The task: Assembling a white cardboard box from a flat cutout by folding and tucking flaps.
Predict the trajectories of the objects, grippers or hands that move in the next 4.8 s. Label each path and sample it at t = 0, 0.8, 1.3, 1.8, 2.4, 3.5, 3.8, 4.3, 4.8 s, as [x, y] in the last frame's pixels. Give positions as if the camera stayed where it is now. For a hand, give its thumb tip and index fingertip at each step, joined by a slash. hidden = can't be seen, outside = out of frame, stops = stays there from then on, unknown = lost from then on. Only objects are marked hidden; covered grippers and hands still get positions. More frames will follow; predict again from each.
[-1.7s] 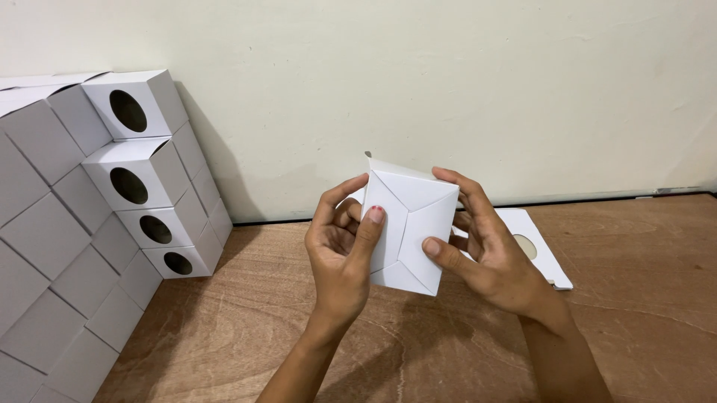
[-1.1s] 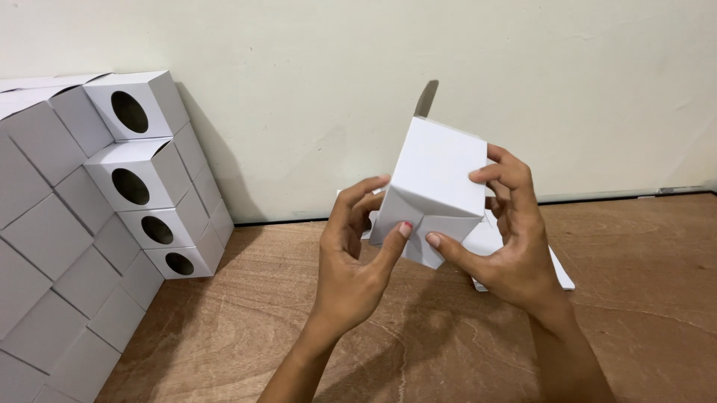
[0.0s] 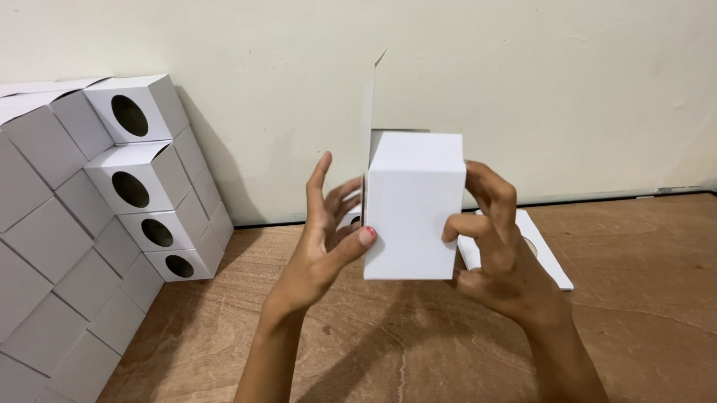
white cardboard box with round window: [412, 213] [423, 234] [404, 240] [408, 241] [411, 239] [416, 228] [419, 229] [419, 230] [402, 215]
left hand: [370, 231]/[327, 154] [417, 261]/[381, 171] [400, 245]/[373, 185] [408, 250]/[391, 195] [424, 251]/[412, 221] [408, 223]/[408, 229] [411, 224]/[411, 232] [405, 226]/[406, 191] [393, 220]/[392, 187]
right hand: [445, 248]/[449, 234] [461, 228]/[477, 216] [456, 256]/[445, 243] [440, 253]/[443, 242] [447, 232]/[443, 229] [447, 225]/[441, 233] [445, 222]/[446, 239] [439, 221]/[437, 231] [442, 218]/[442, 235]

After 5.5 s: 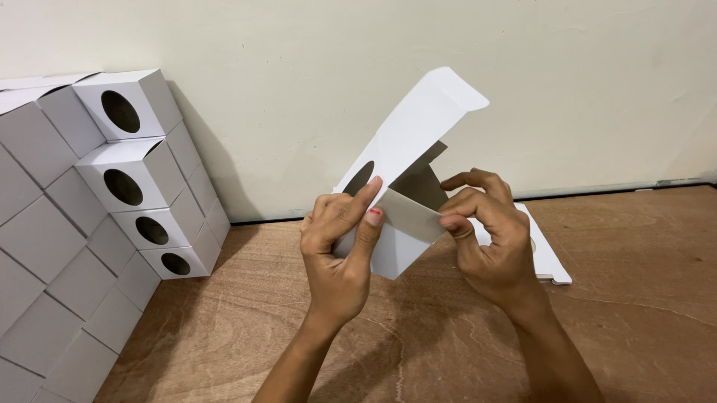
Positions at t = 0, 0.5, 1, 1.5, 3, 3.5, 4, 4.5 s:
white cardboard box with round window: [394, 213] [401, 215] [411, 221] [411, 245] [394, 239] [430, 204] [408, 202] [389, 192]
left hand: [377, 215]/[374, 180] [409, 232]/[413, 198] [430, 243]/[438, 216] [394, 237]/[403, 207] [348, 191]/[372, 188] [360, 202]/[350, 160] [393, 227]/[326, 156] [396, 227]/[336, 158]
right hand: [444, 215]/[438, 225] [438, 221]/[445, 240] [446, 224]/[446, 237] [487, 189]/[500, 162] [481, 209]/[488, 199] [489, 188]/[498, 189] [467, 190]/[477, 189] [464, 200]/[472, 184]

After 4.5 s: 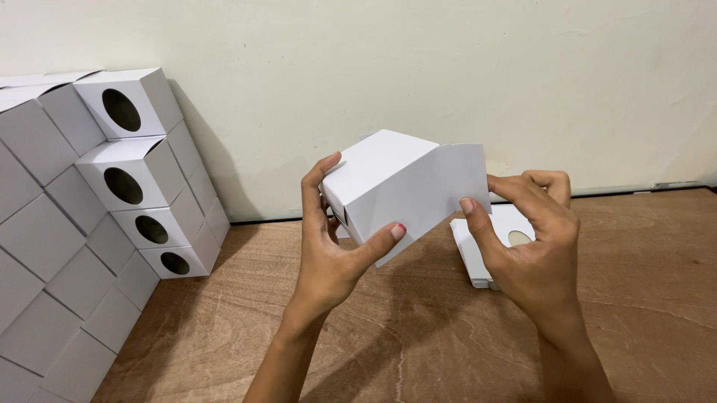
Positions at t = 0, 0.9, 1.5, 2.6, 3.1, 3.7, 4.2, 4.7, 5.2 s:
white cardboard box with round window: [392, 193] [405, 207] [400, 211] [401, 217] [400, 215] [390, 209] [385, 207] [395, 211] [400, 218]
left hand: [400, 228]/[339, 158] [403, 236]/[358, 154] [426, 248]/[374, 178] [427, 251]/[376, 183] [425, 244]/[375, 185] [411, 231]/[364, 180] [408, 229]/[359, 177] [413, 236]/[369, 180] [418, 253]/[376, 183]
right hand: [467, 201]/[475, 185] [454, 241]/[462, 229] [437, 239]/[444, 234] [453, 204]/[453, 218] [446, 220]/[452, 235] [430, 231]/[440, 244] [427, 242]/[436, 233] [430, 235]/[447, 250] [444, 232]/[465, 263]

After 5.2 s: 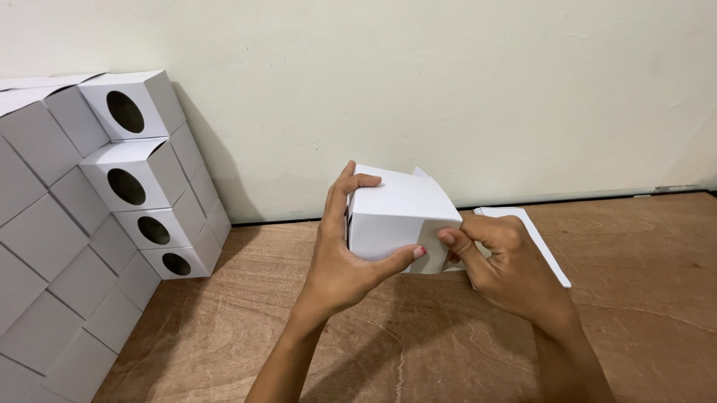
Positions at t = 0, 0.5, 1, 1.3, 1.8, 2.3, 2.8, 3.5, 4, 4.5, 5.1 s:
white cardboard box with round window: [401, 218] [404, 220] [368, 208] [377, 202] [400, 190] [425, 192] [411, 181] [439, 214] [447, 226] [452, 228] [442, 225]
left hand: [419, 252]/[378, 184] [421, 264]/[382, 186] [371, 225]/[337, 166] [324, 193]/[343, 178] [372, 237]/[334, 174] [440, 274]/[360, 169] [419, 239]/[334, 180] [423, 258]/[373, 203] [429, 252]/[406, 231] [420, 251]/[410, 234] [424, 270]/[390, 208]
right hand: [445, 232]/[465, 263] [460, 227]/[463, 273] [462, 275]/[457, 237] [472, 248]/[497, 178] [445, 263]/[485, 161] [451, 259]/[485, 173] [520, 228]/[553, 147] [527, 186]/[542, 148] [504, 198]/[525, 172] [520, 195]/[522, 189] [498, 201]/[509, 185]

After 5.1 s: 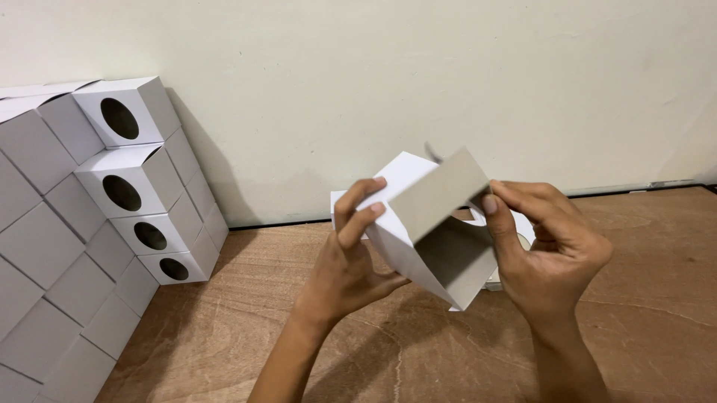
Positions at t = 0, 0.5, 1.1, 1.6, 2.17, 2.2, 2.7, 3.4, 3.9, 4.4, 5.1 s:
white cardboard box with round window: [431, 224] [396, 233] [377, 224] [391, 206] [391, 218] [391, 219] [397, 210] [413, 206] [411, 220] [401, 225] [390, 214]
left hand: [417, 269]/[379, 208] [346, 277]/[362, 173] [310, 203]/[355, 195] [332, 189]/[365, 198] [370, 223]/[375, 196] [373, 224]/[382, 202] [384, 237]/[378, 238] [403, 237]/[403, 253] [407, 241]/[400, 247] [400, 238]/[399, 236] [393, 237]/[388, 237]
right hand: [485, 198]/[496, 183] [496, 222]/[498, 175] [480, 249]/[461, 245] [460, 215]/[457, 227] [437, 224]/[441, 223] [437, 224]/[441, 225] [436, 228]/[437, 221] [436, 231]/[424, 241] [417, 252]/[421, 243] [423, 234]/[437, 237] [429, 230]/[430, 232]

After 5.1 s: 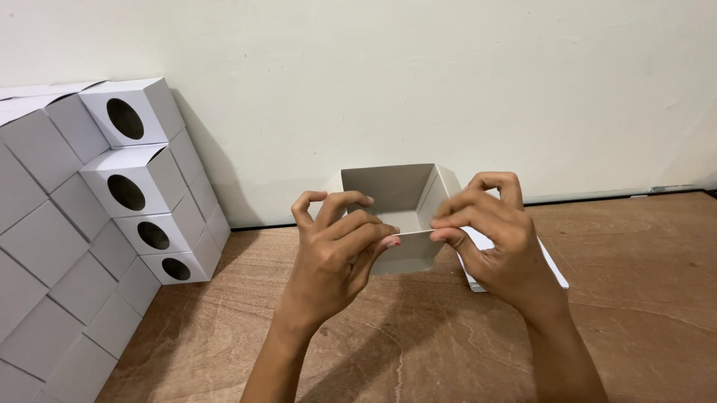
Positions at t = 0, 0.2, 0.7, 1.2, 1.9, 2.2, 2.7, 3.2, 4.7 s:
white cardboard box with round window: [394, 215] [397, 217] [398, 239] [416, 250] [416, 237] [417, 236] [426, 220] [390, 184] [396, 187]
left hand: [398, 238]/[393, 239] [397, 238]/[392, 239] [372, 249]/[371, 267] [353, 242]/[371, 209] [402, 316]/[376, 181] [416, 321]/[385, 179] [411, 275]/[404, 203] [368, 249]/[356, 188] [370, 230]/[321, 171]
right hand: [434, 231]/[434, 233] [433, 222]/[439, 235] [455, 250]/[453, 249] [479, 252]/[468, 255] [505, 214]/[482, 219] [502, 205]/[480, 212] [492, 208]/[467, 215] [413, 258]/[415, 234] [426, 237]/[419, 217]

